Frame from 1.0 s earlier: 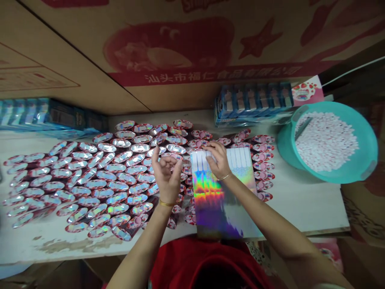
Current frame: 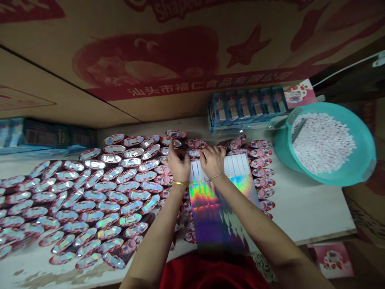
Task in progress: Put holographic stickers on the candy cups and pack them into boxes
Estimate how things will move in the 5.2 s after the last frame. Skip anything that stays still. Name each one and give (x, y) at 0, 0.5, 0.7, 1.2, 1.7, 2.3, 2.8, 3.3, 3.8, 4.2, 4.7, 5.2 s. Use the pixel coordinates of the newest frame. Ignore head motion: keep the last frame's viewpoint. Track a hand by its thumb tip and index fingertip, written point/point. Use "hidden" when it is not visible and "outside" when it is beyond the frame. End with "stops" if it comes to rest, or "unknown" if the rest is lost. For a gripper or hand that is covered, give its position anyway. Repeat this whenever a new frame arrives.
holographic sticker sheet: (226, 205) (226, 205) (226, 205) (226, 205) (226, 205) (234, 214) (240, 216) (245, 224) outside hidden outside (248, 253)
holographic sticker strip: hidden (188, 154) (191, 152) (197, 142) (197, 143) hidden hidden hidden hidden hidden hidden hidden
left hand: (187, 154)/(172, 139) (180, 154)/(176, 156) (182, 150)/(180, 154) (188, 143)/(188, 143) (185, 160)/(181, 158) (203, 197)/(193, 192) (209, 202)/(201, 198) (215, 207)/(214, 211) unknown
right hand: (200, 151)/(199, 153) (196, 150)/(197, 147) (197, 148)/(197, 153) (203, 142)/(202, 144) (212, 160)/(212, 149) (209, 209)/(207, 175) (214, 211)/(213, 178) (217, 218)/(215, 186) outside unknown

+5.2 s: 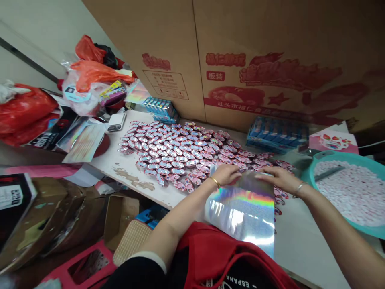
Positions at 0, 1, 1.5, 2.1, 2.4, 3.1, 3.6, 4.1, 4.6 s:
holographic sticker sheet: (242, 207) (237, 189) (236, 187) (243, 190) (247, 190) (247, 190) (247, 190) (247, 190) (238, 187)
holographic sticker strip: hidden hidden hidden (237, 158) (216, 153) (210, 148) (210, 148) (209, 148) hidden
holographic sticker strip: hidden hidden hidden hidden hidden hidden (210, 143) (207, 153) (208, 151)
left hand: (241, 176)/(241, 173) (264, 169)/(264, 170) (259, 162)/(267, 152) (234, 156)/(226, 142) (211, 148)/(205, 138) (205, 146)/(207, 135) (204, 142)/(202, 143) (203, 150)/(202, 151) (246, 162)/(246, 158)
right hand: (256, 177)/(261, 181) (269, 159)/(267, 168) (269, 160)/(265, 168) (268, 160)/(265, 159) (223, 151)/(221, 157) (214, 151)/(214, 151) (214, 146)/(214, 149) (212, 154)/(211, 156) (258, 155)/(265, 152)

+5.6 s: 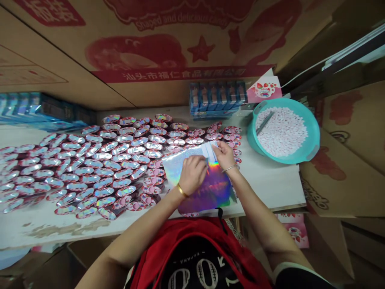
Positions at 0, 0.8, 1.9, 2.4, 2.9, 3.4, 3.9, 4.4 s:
holographic sticker strip: hidden hidden hidden (150, 167) (156, 175) hidden hidden hidden
left hand: (207, 167)/(207, 166) (198, 163)/(193, 146) (149, 168)/(140, 155) (139, 171)/(138, 173) (148, 174)/(147, 176) (171, 156)/(170, 149) (197, 147)/(196, 142) (201, 164)/(201, 162)
right hand: (211, 144)/(215, 149) (217, 145)/(220, 143) (163, 163)/(162, 164) (155, 168)/(159, 164) (162, 175)/(163, 176) (192, 156)/(190, 152) (205, 144)/(205, 146) (207, 142)/(206, 145)

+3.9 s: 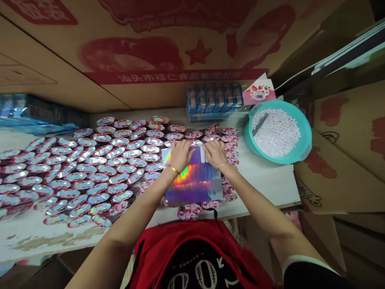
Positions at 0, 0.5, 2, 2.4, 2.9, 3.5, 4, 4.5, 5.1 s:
holographic sticker sheet: (193, 174) (194, 174) (191, 182) (191, 182) (191, 182) (191, 182) (194, 176) (194, 178) (198, 176)
holographic sticker strip: hidden hidden hidden hidden (147, 200) (153, 192) hidden hidden hidden
left hand: (196, 149)/(195, 145) (200, 167)/(200, 165) (142, 191)/(128, 178) (142, 189)/(136, 178) (137, 199)/(136, 201) (149, 189)/(146, 181) (185, 152)/(184, 148) (185, 158)/(188, 156) (184, 152)/(191, 141)
right hand: (204, 146)/(203, 148) (206, 144)/(204, 148) (157, 189)/(159, 191) (157, 189)/(159, 179) (154, 198)/(156, 202) (163, 196)/(162, 185) (196, 151)/(195, 144) (191, 145)/(191, 148) (195, 145)/(195, 149)

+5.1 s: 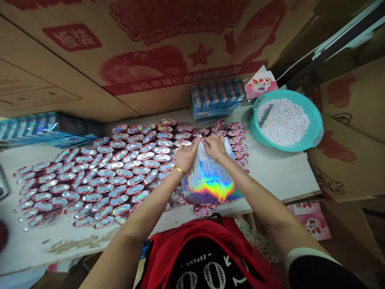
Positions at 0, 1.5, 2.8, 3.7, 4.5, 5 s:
holographic sticker strip: hidden (163, 209) (153, 214) hidden hidden hidden
left hand: (194, 149)/(199, 137) (157, 204)/(151, 188) (147, 215)/(145, 216) (185, 154)/(182, 152) (182, 164)/(181, 156) (185, 165)/(184, 151)
right hand: (204, 141)/(203, 145) (170, 211)/(172, 215) (160, 214)/(162, 213) (194, 150)/(192, 145) (195, 147)/(195, 150) (196, 147)/(196, 149)

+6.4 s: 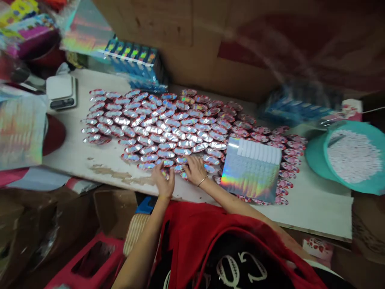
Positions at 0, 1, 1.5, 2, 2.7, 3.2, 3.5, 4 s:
holographic sticker sheet: (251, 170) (251, 170) (251, 170) (251, 170) (248, 165) (251, 176) (266, 183) (269, 177)
holographic sticker strip: hidden (253, 123) (252, 124) (243, 126) (242, 126) hidden hidden hidden
left hand: (173, 168)/(165, 161) (249, 118)/(242, 121) (251, 116)/(244, 119) (238, 122)/(236, 125) (237, 136)/(234, 132) (241, 144)/(244, 142) (255, 159)/(255, 158) (256, 146)/(262, 137)
right hand: (183, 164)/(183, 155) (270, 118)/(257, 127) (271, 117)/(251, 123) (250, 125)/(247, 129) (244, 133)/(244, 133) (249, 142)/(246, 146) (263, 144)/(260, 149) (269, 144)/(266, 149)

